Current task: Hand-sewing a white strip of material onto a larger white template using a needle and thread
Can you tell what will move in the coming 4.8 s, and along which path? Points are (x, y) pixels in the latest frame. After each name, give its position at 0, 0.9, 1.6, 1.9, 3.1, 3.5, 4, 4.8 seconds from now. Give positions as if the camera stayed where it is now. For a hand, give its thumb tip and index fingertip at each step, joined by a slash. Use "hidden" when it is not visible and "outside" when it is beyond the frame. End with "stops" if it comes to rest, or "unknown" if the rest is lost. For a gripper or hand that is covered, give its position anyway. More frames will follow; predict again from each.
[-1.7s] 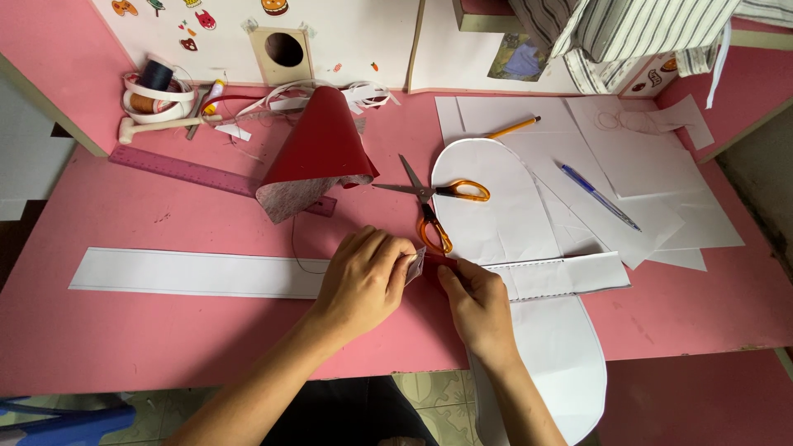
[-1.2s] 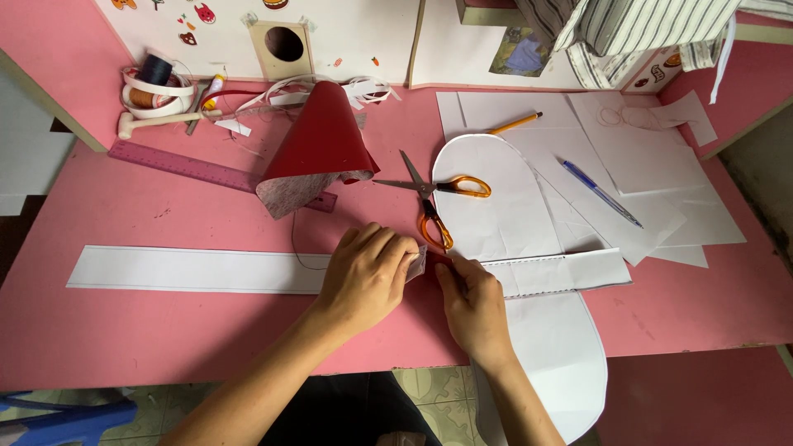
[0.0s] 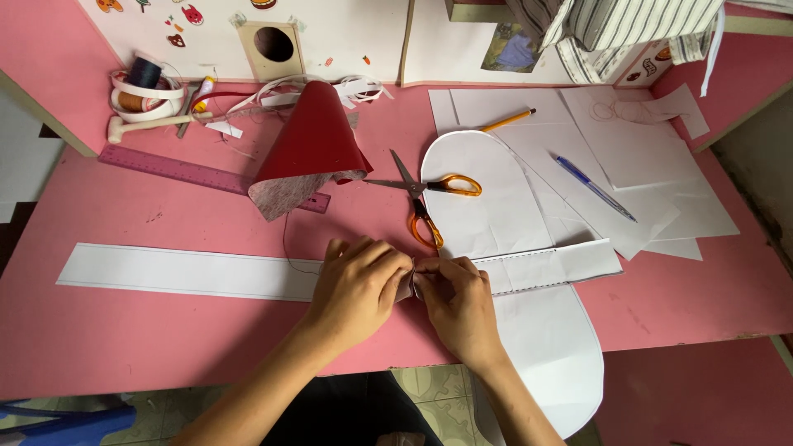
long white strip: (235, 275) (222, 278) (214, 279) (214, 281) (203, 313) (197, 330) (200, 326) (205, 324)
sewing needle with dark thread: (413, 270) (420, 280) (501, 249) (631, 216) (573, 212) (569, 214) (406, 267) (398, 280)
left hand: (402, 271)/(408, 270) (403, 312)/(406, 299) (403, 309)/(399, 306) (409, 314)/(399, 309) (408, 307)/(405, 275) (408, 302)/(394, 268) (407, 314)/(400, 270) (408, 314)/(389, 283)
right hand: (414, 276)/(415, 273) (429, 284)/(426, 284) (518, 230)/(513, 237) (636, 209)/(639, 216) (588, 222)/(572, 220) (571, 236)/(572, 225) (419, 262)/(404, 265) (413, 279)/(399, 280)

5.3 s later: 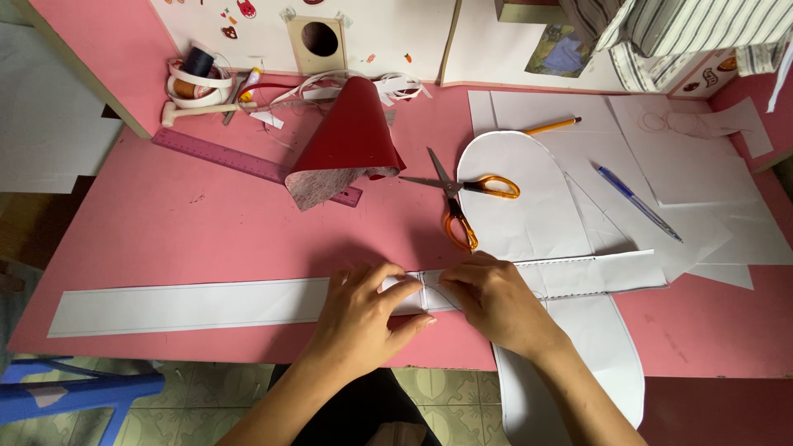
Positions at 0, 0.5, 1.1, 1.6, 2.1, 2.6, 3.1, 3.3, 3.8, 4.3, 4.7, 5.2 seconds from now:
long white strip: (238, 304) (235, 312) (244, 308) (255, 306) stops
left hand: (431, 319)/(419, 290) (410, 297)/(409, 291) (412, 298)/(422, 284) (411, 294)/(422, 273) (413, 290)/(423, 274) (414, 291)/(429, 275) (426, 295)/(426, 277) (420, 291)/(419, 281) stops

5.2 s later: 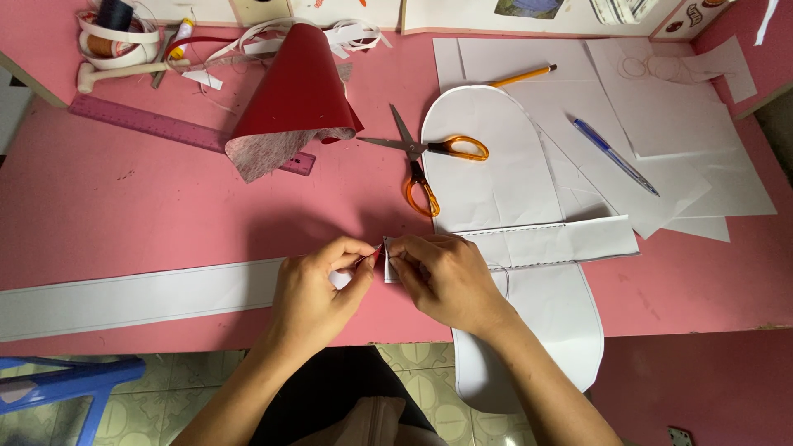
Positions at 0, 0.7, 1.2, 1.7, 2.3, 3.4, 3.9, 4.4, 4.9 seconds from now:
long white strip: (183, 291) (184, 291) (185, 274) (192, 267) (195, 265) (180, 265) (152, 268) (156, 254) (131, 254)
sewing needle with dark thread: (388, 251) (389, 257) (387, 257) (385, 253) (386, 252) (384, 254) (355, 259) (354, 254) (248, 229)
left hand: (371, 260)/(373, 256) (377, 269)/(383, 265) (374, 276)/(385, 261) (372, 264)/(371, 252) (374, 262)/(376, 254) (368, 261)/(374, 267) (335, 263)/(335, 270) (343, 259)/(341, 267) (232, 207)/(224, 212)
right hand: (398, 260)/(390, 258) (397, 257)/(391, 259) (392, 256)/(389, 258) (393, 255)/(388, 261) (394, 255)/(387, 258) (388, 255)/(385, 256) (418, 246)/(402, 248) (402, 265)/(379, 254) (367, 291)/(351, 258)

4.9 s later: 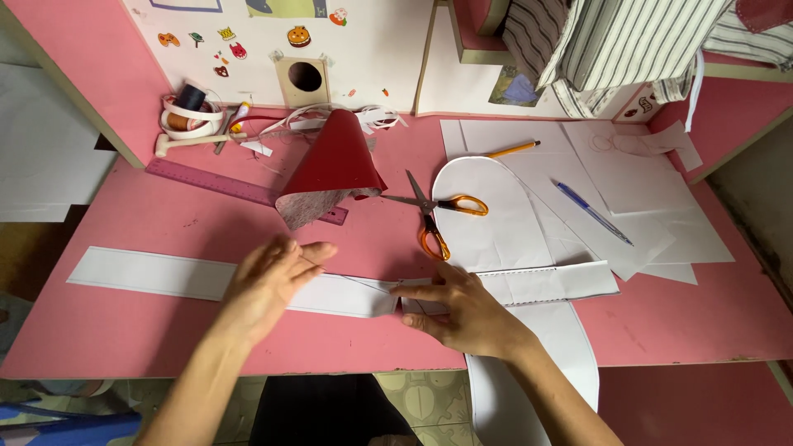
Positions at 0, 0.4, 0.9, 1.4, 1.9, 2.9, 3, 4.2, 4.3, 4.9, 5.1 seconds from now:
long white strip: (221, 280) (221, 280) (221, 280) (206, 312) (214, 313) stops
large white oval template with stitched band: (515, 287) (516, 287) (507, 292) (509, 297) (511, 298) (502, 298) (500, 297) (505, 289) stops
sewing needle with dark thread: (316, 265) (201, 223) (336, 296) (363, 302) (267, 287) (222, 233) (219, 231) (385, 283) (381, 283) (379, 288) (381, 290)
left hand: (305, 247)/(300, 251) (203, 220)/(182, 241) (347, 304)/(346, 283) (356, 318)/(361, 293) (261, 288)/(251, 286) (223, 234)/(207, 262) (221, 232)/(208, 263) (378, 292)/(382, 281) (372, 287)/(377, 284) (366, 291)/(370, 289) (367, 292)/(372, 288)
right hand: (405, 317)/(391, 290) (400, 324)/(393, 293) (393, 311)/(396, 275) (382, 303)/(384, 286) (383, 318)/(391, 289) (385, 314)/(386, 288) (384, 315)/(384, 287) (390, 321)/(401, 290) (390, 320)/(408, 302) (392, 320)/(397, 308) (391, 320)/(398, 309)

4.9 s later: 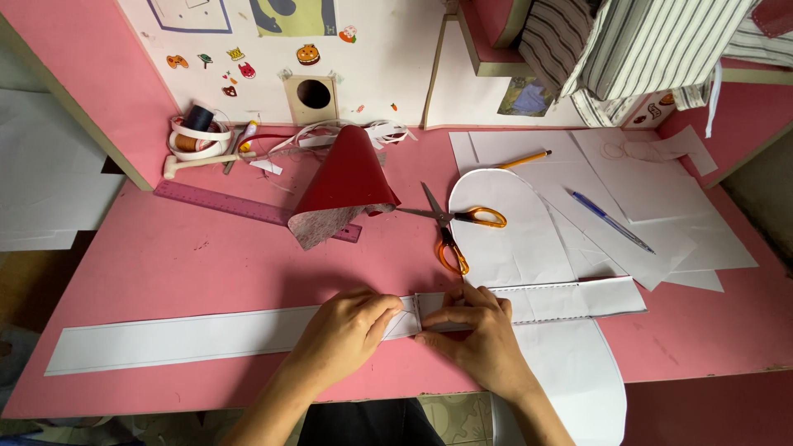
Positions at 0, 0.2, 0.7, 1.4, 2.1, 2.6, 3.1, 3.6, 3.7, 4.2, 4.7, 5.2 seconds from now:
long white strip: (233, 334) (233, 336) (231, 335) (240, 323) (241, 326) (240, 327) (245, 331) (239, 328) (239, 326) (240, 327) (240, 335) (253, 336)
sewing needle with dark thread: (404, 308) (406, 310) (412, 306) (415, 304) (413, 304) (418, 303) (421, 306) (416, 306) (416, 306) (419, 308) (420, 304) (427, 300)
left hand: (391, 312)/(395, 309) (391, 313)/(397, 308) (403, 306)/(400, 309) (400, 307)/(402, 314) (401, 304)/(401, 308) (403, 307)/(405, 313) (408, 309)/(410, 310) (403, 312)/(409, 309) (404, 312)/(409, 309) (403, 319)/(411, 313) (403, 306)/(411, 309) (417, 300)/(420, 307)
right hand: (418, 341)/(422, 328) (417, 341)/(423, 329) (416, 342)/(416, 325) (417, 344)/(415, 316) (442, 325)/(441, 329) (444, 320)/(436, 321) (443, 335)/(429, 325) (435, 327)/(416, 311) (436, 322)/(422, 317) (436, 325)/(414, 322) (443, 315)/(430, 299) (449, 312)/(452, 293)

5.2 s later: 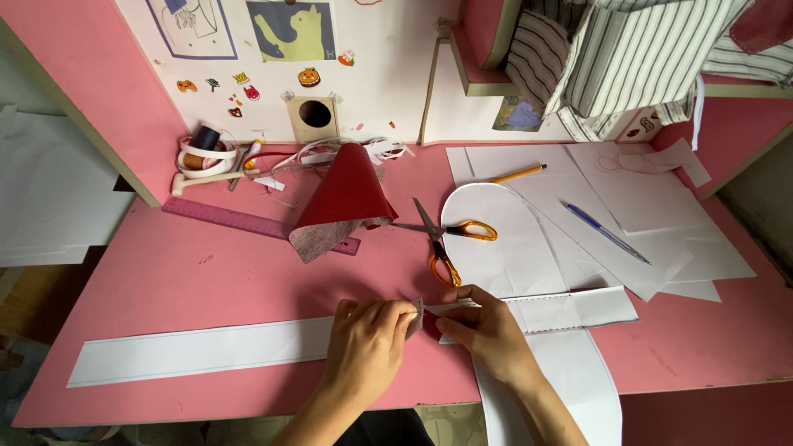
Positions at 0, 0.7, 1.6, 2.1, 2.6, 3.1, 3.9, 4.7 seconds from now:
long white strip: (248, 346) (254, 351) (247, 361) (251, 362) (246, 362) (246, 367) (242, 366) (227, 393)
sewing needle with dark thread: (418, 311) (425, 318) (417, 330) (425, 327) (434, 319) (488, 307) (599, 263) (603, 264)
left hand: (407, 311)/(410, 318) (407, 329)/(421, 318) (405, 310)/(427, 297) (415, 325)/(420, 325) (416, 318)/(423, 322) (413, 327)/(416, 330) (407, 334)/(422, 326) (415, 363)/(414, 324)
right hand: (440, 323)/(443, 304) (438, 330)/(454, 323) (446, 333)/(435, 334) (437, 333)/(429, 334) (449, 311)/(442, 319) (497, 285)/(492, 293) (606, 269)/(600, 269) (603, 278)/(610, 271)

